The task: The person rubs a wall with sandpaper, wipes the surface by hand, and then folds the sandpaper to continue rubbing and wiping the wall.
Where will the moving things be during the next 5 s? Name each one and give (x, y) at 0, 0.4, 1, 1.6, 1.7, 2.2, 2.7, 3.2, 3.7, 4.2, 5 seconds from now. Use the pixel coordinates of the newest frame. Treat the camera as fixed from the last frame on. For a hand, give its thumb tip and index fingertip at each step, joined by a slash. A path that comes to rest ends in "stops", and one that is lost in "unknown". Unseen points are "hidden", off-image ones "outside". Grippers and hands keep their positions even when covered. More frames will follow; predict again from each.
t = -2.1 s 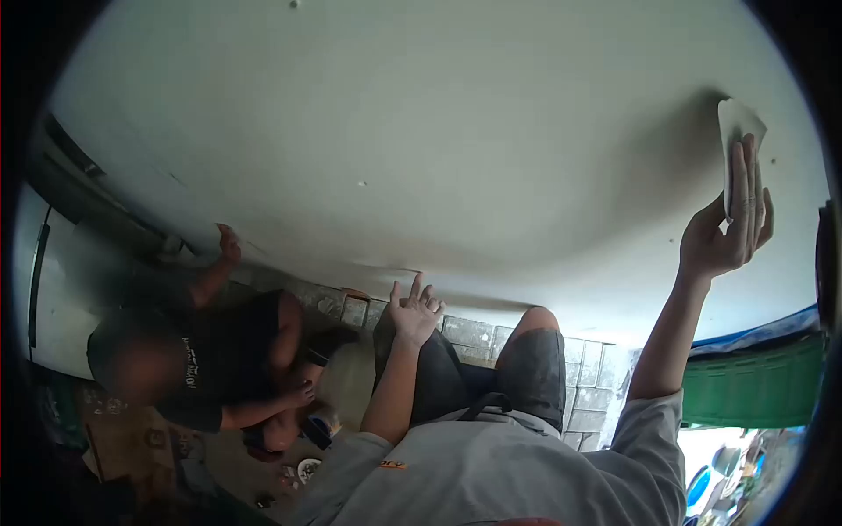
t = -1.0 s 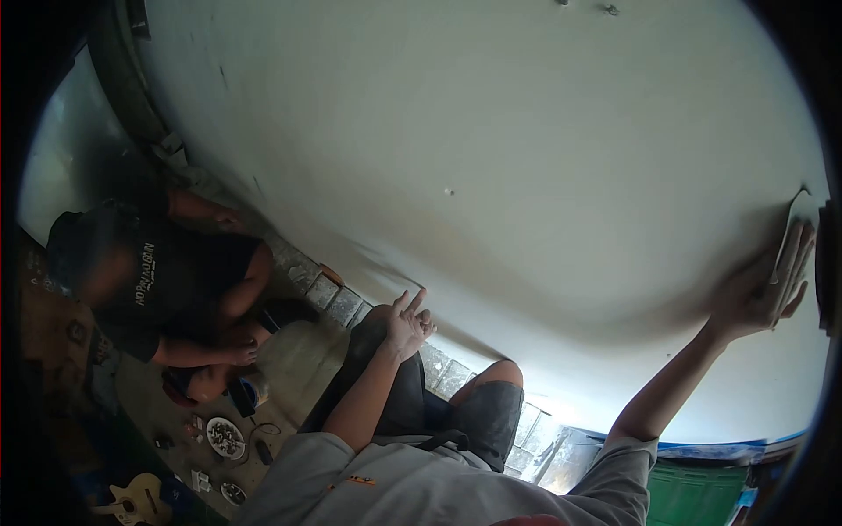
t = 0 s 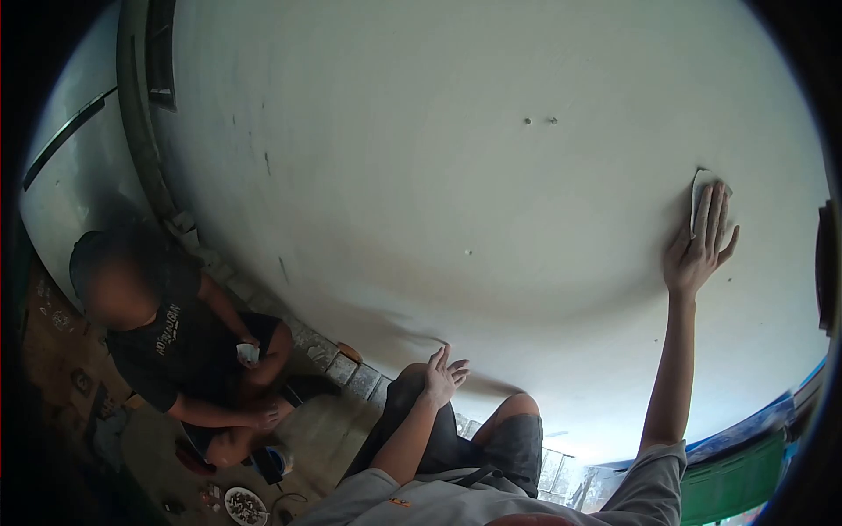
gray sandpaper sheet: (708, 197) (703, 201) (682, 200) (612, 245) (580, 273) (570, 264) (647, 211) (656, 237) (660, 249) (575, 296) (590, 299)
right hand: (699, 217)/(710, 182) (698, 235)/(710, 189) (681, 235)/(697, 199) (615, 273)/(622, 241) (595, 287)/(595, 258) (589, 280)/(581, 252) (621, 244)/(622, 216) (636, 258)/(645, 230) (661, 272)/(671, 245) (589, 309)/(588, 288) (605, 311)/(610, 288)

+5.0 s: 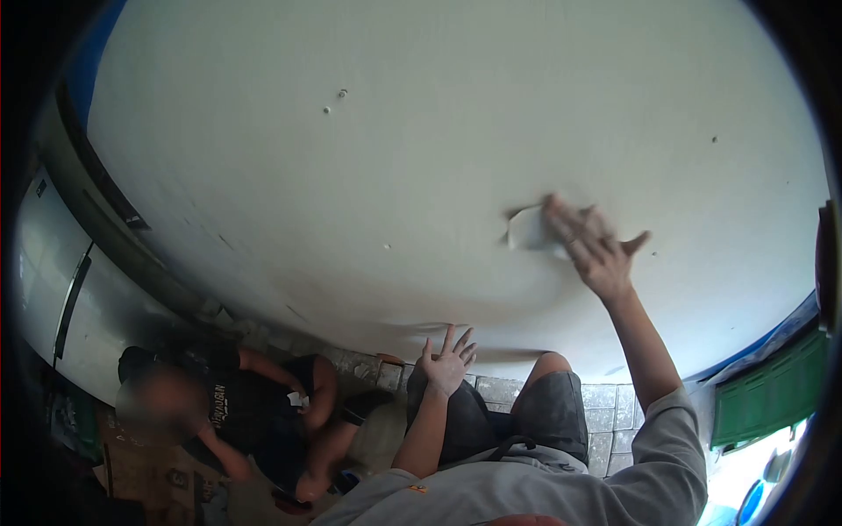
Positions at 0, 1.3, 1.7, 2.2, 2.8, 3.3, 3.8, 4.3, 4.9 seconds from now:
gray sandpaper sheet: (542, 230) (684, 193) (723, 285) (725, 256) (780, 194) (674, 183) (617, 299) (565, 370) (599, 368)
left hand: (427, 338)/(453, 322) (426, 338)/(456, 323) (426, 337)/(456, 323) (426, 337)/(457, 323) (426, 339)/(455, 326) (427, 340)/(454, 325) (494, 347)/(490, 335) (562, 378)/(548, 326) (592, 406)/(581, 330)
right hand: (573, 235)/(558, 208) (680, 227)/(672, 186) (707, 294)/(723, 275) (722, 279)/(733, 250) (772, 222)/(783, 195) (690, 210)/(669, 181) (631, 311)/(625, 301) (564, 380)/(555, 370) (596, 372)/(608, 350)

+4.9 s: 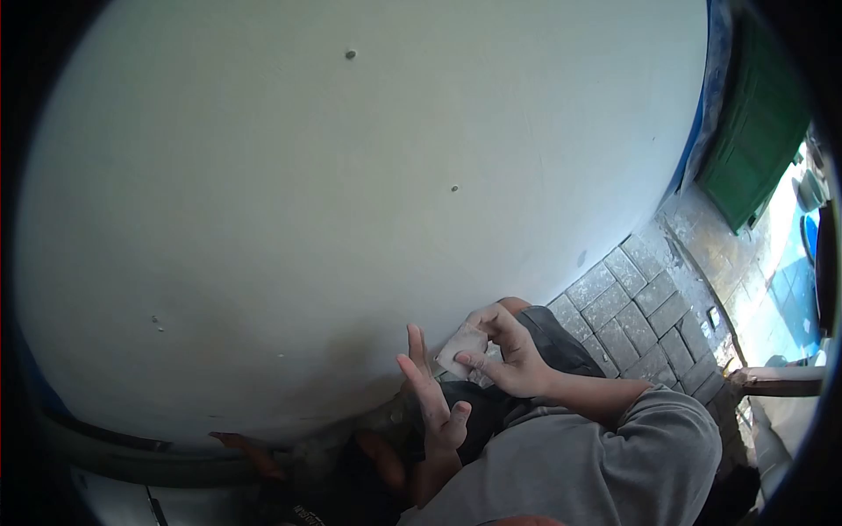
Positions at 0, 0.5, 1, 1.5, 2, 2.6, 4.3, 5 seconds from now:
gray sandpaper sheet: (464, 352) (464, 193) (477, 193) (476, 196) (477, 196) (476, 184) (462, 205) (464, 200)
left hand: (467, 399)/(405, 347) (395, 470)/(352, 401) (409, 449)/(388, 389) (411, 437)/(413, 390) (406, 435)/(415, 396) (405, 437)/(420, 407) unknown
right hand: (465, 358)/(463, 331) (470, 192)/(459, 183) (465, 195)/(473, 185) (459, 191)/(466, 184) (457, 193)/(465, 188) (461, 186)/(464, 175) (458, 186)/(459, 188) (462, 182)/(464, 186)

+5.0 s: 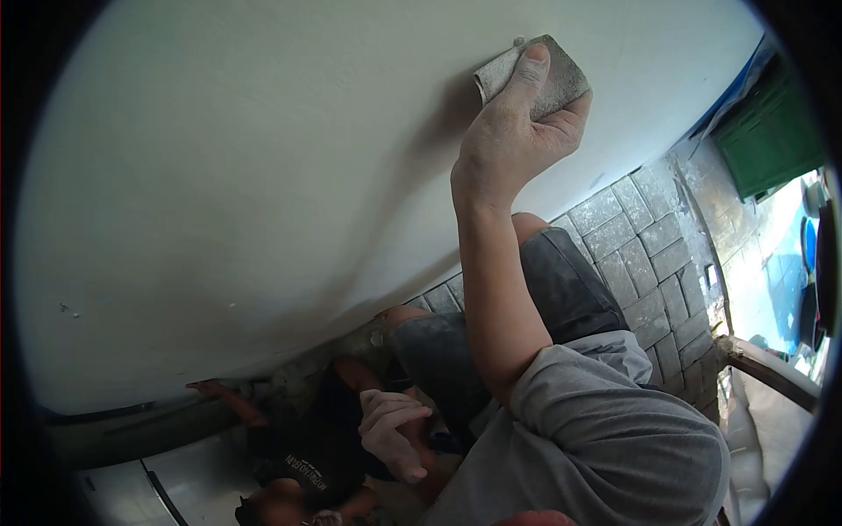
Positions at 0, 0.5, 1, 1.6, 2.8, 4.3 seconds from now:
gray sandpaper sheet: (533, 78) (526, 79) (526, 77) (536, 75) (650, 163) (563, 41)
right hand: (537, 50)/(535, 58) (535, 52)/(530, 52) (534, 52)/(528, 52) (554, 48)/(544, 50) (647, 140)/(650, 134) (522, 27)/(550, 20)

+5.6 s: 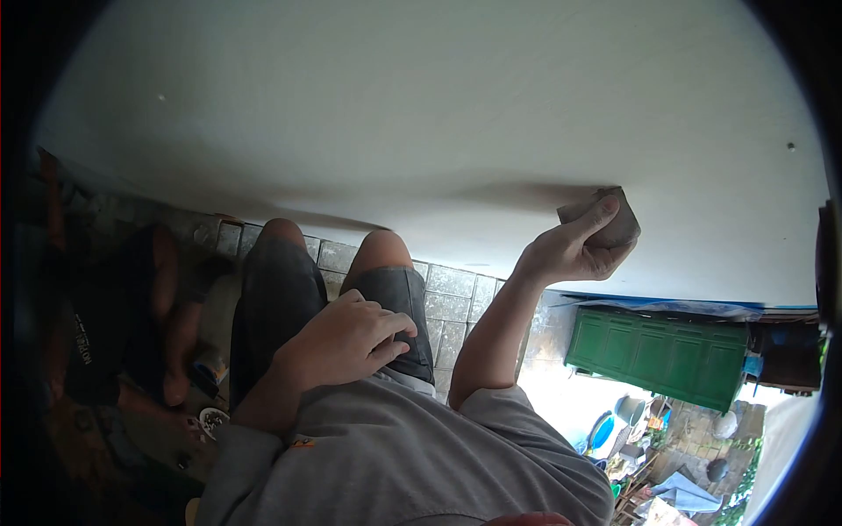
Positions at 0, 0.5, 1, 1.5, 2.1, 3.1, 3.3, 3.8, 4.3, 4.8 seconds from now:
gray sandpaper sheet: (603, 218) (595, 218) (568, 258) (440, 323) (562, 266) (582, 225) (583, 225) (581, 215) (570, 216) (573, 211)
left hand: (406, 343)/(408, 333) (381, 348)/(380, 333) (365, 346)/(367, 328) (428, 316)/(420, 317) (564, 251)/(548, 247) (588, 200)/(572, 201) (578, 202)/(565, 206) (584, 199)/(572, 204) (576, 198)/(558, 204) (571, 188)/(558, 190)
right hand: (622, 202)/(610, 207) (605, 195)/(602, 200) (573, 241)/(583, 240) (422, 323)/(449, 298) (582, 267)/(580, 253) (596, 223)/(592, 228) (597, 219)/(597, 224) (594, 213)/(590, 220) (583, 210)/(578, 217) (588, 205)/(583, 210)

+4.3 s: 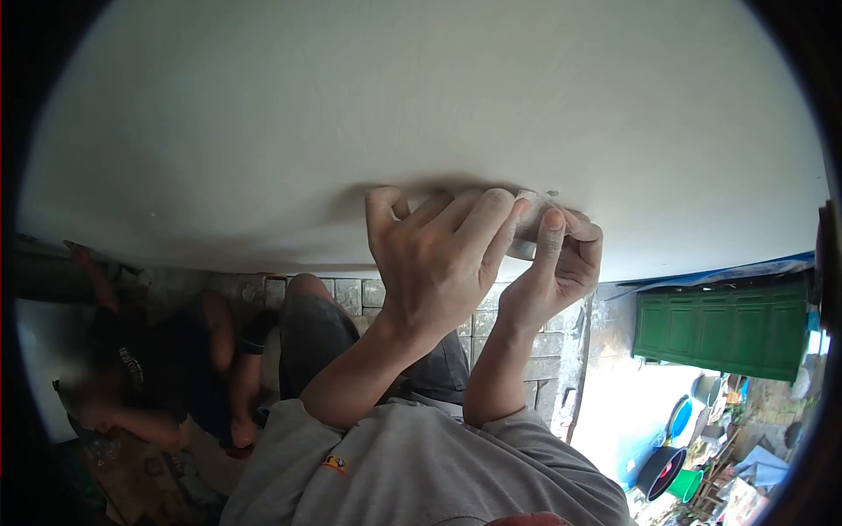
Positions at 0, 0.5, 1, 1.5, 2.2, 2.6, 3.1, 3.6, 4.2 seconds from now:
gray sandpaper sheet: (533, 225) (535, 218) (546, 219) (540, 216) (552, 299) (634, 367) (604, 380) (568, 394) (342, 398)
left hand: (526, 205)/(506, 218) (520, 195)/(506, 202) (532, 199)/(519, 208) (527, 196)/(518, 205) (555, 282)/(545, 205) (542, 413)/(537, 401) outside/(451, 524) outside/(431, 507) (316, 399)/(343, 367)
right hand: (552, 211)/(551, 220) (557, 205)/(555, 211) (566, 209)/(564, 217) (560, 207)/(559, 216) (581, 308)/(572, 308) (623, 380)/(634, 367) (607, 421)/(631, 405) (559, 415)/(578, 398) (346, 433)/(351, 421)

